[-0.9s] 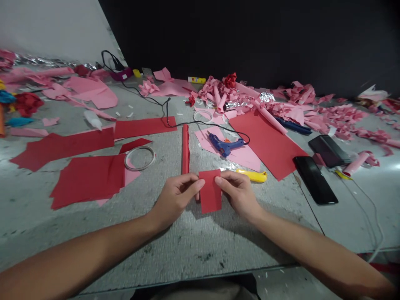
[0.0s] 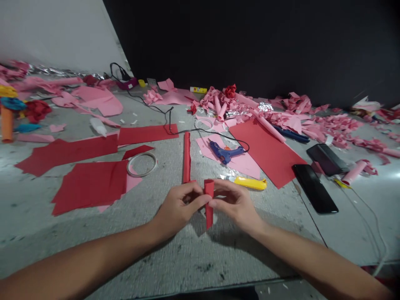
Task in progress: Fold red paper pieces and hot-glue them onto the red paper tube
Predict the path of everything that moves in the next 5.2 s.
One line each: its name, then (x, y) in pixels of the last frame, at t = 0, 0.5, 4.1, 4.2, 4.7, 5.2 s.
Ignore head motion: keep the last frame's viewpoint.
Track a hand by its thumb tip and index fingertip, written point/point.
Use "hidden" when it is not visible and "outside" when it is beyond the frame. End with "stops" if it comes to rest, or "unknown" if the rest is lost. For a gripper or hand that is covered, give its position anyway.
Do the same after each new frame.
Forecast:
small folded red paper piece: (209, 203) (209, 207) hidden (201, 192) (207, 218) (208, 217)
left hand: (210, 195)/(200, 204) (211, 196)/(205, 194) unknown
right hand: (208, 204)/(209, 183) (208, 205)/(206, 184) (214, 189)/(211, 194) (216, 187)/(212, 198) (212, 202)/(211, 208) (211, 200)/(210, 206)

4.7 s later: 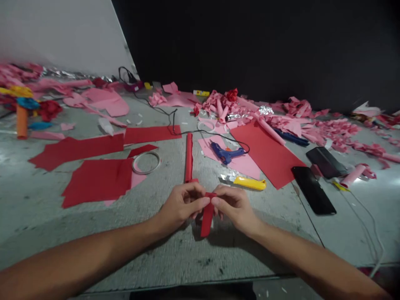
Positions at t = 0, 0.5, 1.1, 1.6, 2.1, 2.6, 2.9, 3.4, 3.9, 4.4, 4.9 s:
small folded red paper piece: (208, 214) (209, 213) (209, 215) (210, 216) (210, 218) (209, 213) (208, 211) (200, 201) (195, 186) (213, 202) (209, 210)
left hand: (212, 199)/(206, 203) (212, 199)/(207, 201) (211, 197)/(206, 203) (211, 198)/(207, 204) (210, 198)/(207, 207) (206, 191)/(203, 201) (204, 190)/(201, 198) (194, 182)/(194, 188) (182, 181)/(184, 183) (207, 204)/(209, 204) (209, 194)/(202, 208)
right hand: (213, 198)/(211, 205) (212, 196)/(210, 203) (210, 196)/(211, 207) (210, 198)/(212, 207) (209, 199)/(214, 214) (205, 204)/(211, 219) (205, 204)/(212, 220) (203, 210)/(212, 224) (209, 208)/(215, 223) (213, 195)/(216, 206) (208, 200)/(211, 212)

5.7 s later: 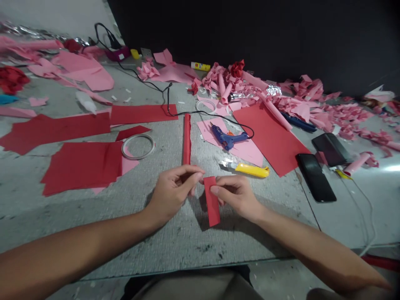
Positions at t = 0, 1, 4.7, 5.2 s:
left hand: (202, 174)/(205, 176) (209, 183)/(209, 190) stops
right hand: (211, 188)/(217, 203) (207, 192)/(209, 202) unknown

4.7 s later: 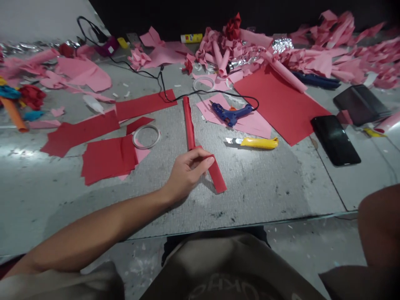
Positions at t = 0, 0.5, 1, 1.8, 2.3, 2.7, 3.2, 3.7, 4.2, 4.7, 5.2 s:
small folded red paper piece: (216, 175) (217, 174) (214, 176) (217, 167) (217, 172) (217, 179) (209, 166) (207, 158) (207, 154) (206, 152) (210, 150)
left hand: (213, 159)/(212, 165) (213, 159)/(212, 165) (212, 159)/(212, 164) (211, 157)/(210, 162) (212, 159)/(209, 168) (217, 164)/(215, 169) (197, 148)/(197, 155) (200, 147)/(201, 153) (201, 148)/(202, 157) (210, 156)/(208, 165) (214, 159)/(211, 168)

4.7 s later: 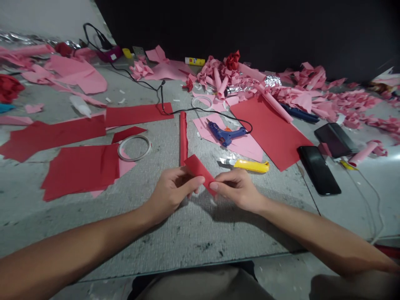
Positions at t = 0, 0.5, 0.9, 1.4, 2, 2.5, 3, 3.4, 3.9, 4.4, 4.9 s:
small folded red paper piece: (200, 173) (204, 171) (203, 175) (202, 174) (209, 188) stops
left hand: (204, 178)/(201, 187) (208, 182)/(204, 191) (207, 182)/(201, 193) (205, 177)/(201, 190) (208, 184)/(200, 199) (209, 183)/(201, 198) (211, 187)/(206, 196) (212, 188)/(208, 195) (212, 190)/(204, 195) (210, 183)/(208, 186) (209, 182)/(201, 187)
right hand: (209, 186)/(213, 199) (206, 188)/(214, 200) (207, 189)/(215, 204) (209, 190)/(219, 205) (211, 190)/(219, 204) (210, 184)/(210, 190) (214, 177)/(214, 180) (211, 180)/(208, 166) (210, 186)/(203, 169) (216, 180)/(209, 169) (218, 181)/(210, 170)

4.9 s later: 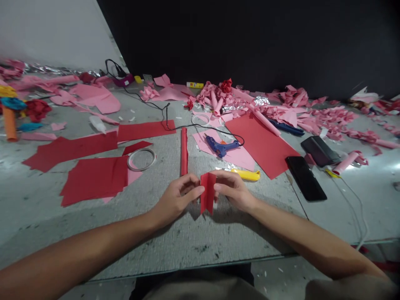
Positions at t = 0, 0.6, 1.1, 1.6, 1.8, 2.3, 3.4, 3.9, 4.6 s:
small folded red paper piece: (208, 193) (206, 193) (207, 195) (208, 195) (218, 201) (214, 204) (204, 192) (202, 190) (198, 188)
left hand: (205, 188)/(198, 193) (203, 184)/(197, 192) (204, 185)/(199, 193) (204, 186)/(201, 194) (207, 197)/(200, 203) (206, 197)/(195, 207) (199, 180)/(195, 194) unknown
right hand: (213, 187)/(206, 178) (213, 187)/(207, 178) (212, 187)/(206, 178) (214, 187)/(206, 180) (212, 190)/(212, 186) (207, 191)/(212, 190) (203, 191)/(207, 189) unknown

